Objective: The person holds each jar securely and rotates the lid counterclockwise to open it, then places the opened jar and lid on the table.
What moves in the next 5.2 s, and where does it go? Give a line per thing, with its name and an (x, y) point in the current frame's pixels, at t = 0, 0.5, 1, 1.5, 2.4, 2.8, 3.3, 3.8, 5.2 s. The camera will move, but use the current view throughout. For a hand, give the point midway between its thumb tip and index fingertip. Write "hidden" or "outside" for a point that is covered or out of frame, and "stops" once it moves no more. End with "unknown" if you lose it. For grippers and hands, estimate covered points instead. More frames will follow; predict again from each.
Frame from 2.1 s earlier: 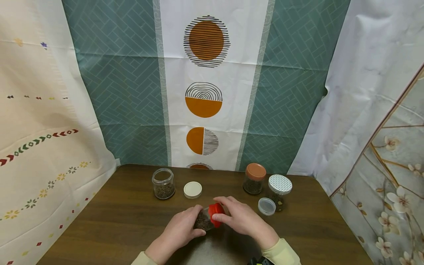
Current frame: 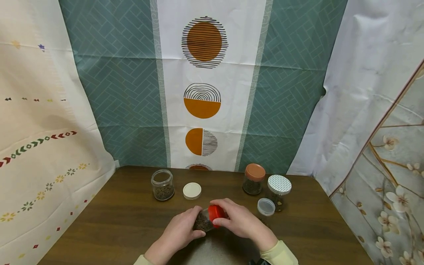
small glass jar of dark spice: (203, 220) (204, 220) (203, 220) (204, 219) (203, 220) (204, 219) (199, 217) (192, 212) (165, 205)
red lid: (215, 214) (216, 215) (215, 214) (215, 214) (216, 215) (218, 214) (219, 211) (219, 210) (194, 206)
left hand: (202, 224) (202, 224) (202, 224) (202, 224) (202, 225) (201, 225) (197, 223) (190, 219) (163, 211)
right hand: (209, 213) (209, 215) (210, 211) (210, 213) (211, 215) (213, 213) (214, 211) (214, 208) (191, 207)

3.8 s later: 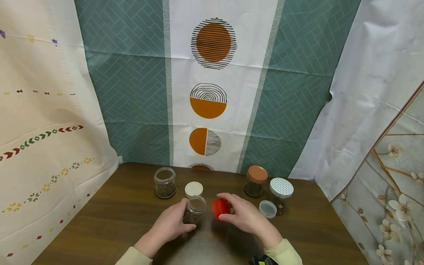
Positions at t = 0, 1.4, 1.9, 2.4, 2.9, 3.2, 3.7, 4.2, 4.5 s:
small glass jar of dark spice: (194, 211) (167, 202) (162, 201) stops
red lid: (221, 210) (195, 205) (191, 207) (188, 210) (188, 209) stops
left hand: (191, 218) (165, 209) (160, 207) (160, 207) (159, 208) (159, 208) (159, 208) (159, 206) (156, 205)
right hand: (216, 208) (193, 206) (189, 206) (185, 209) stops

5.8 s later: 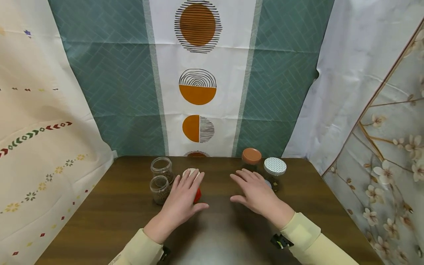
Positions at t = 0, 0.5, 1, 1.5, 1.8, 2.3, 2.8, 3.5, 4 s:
slim clear spice jar: (260, 199) (260, 199) (260, 199) (258, 203) (252, 204) (227, 205) (214, 203) (213, 198) (213, 198)
translucent plastic lid: (268, 183) (268, 183) (268, 183) (259, 191) (254, 192) (235, 193) (226, 194) (225, 193) (223, 191)
left hand: (204, 190) (213, 196) (219, 201) (218, 200) (218, 200) (215, 200) (213, 205) stops
right hand: (230, 188) (246, 191) (252, 191) (252, 190) (246, 192) (226, 193) (218, 193) stops

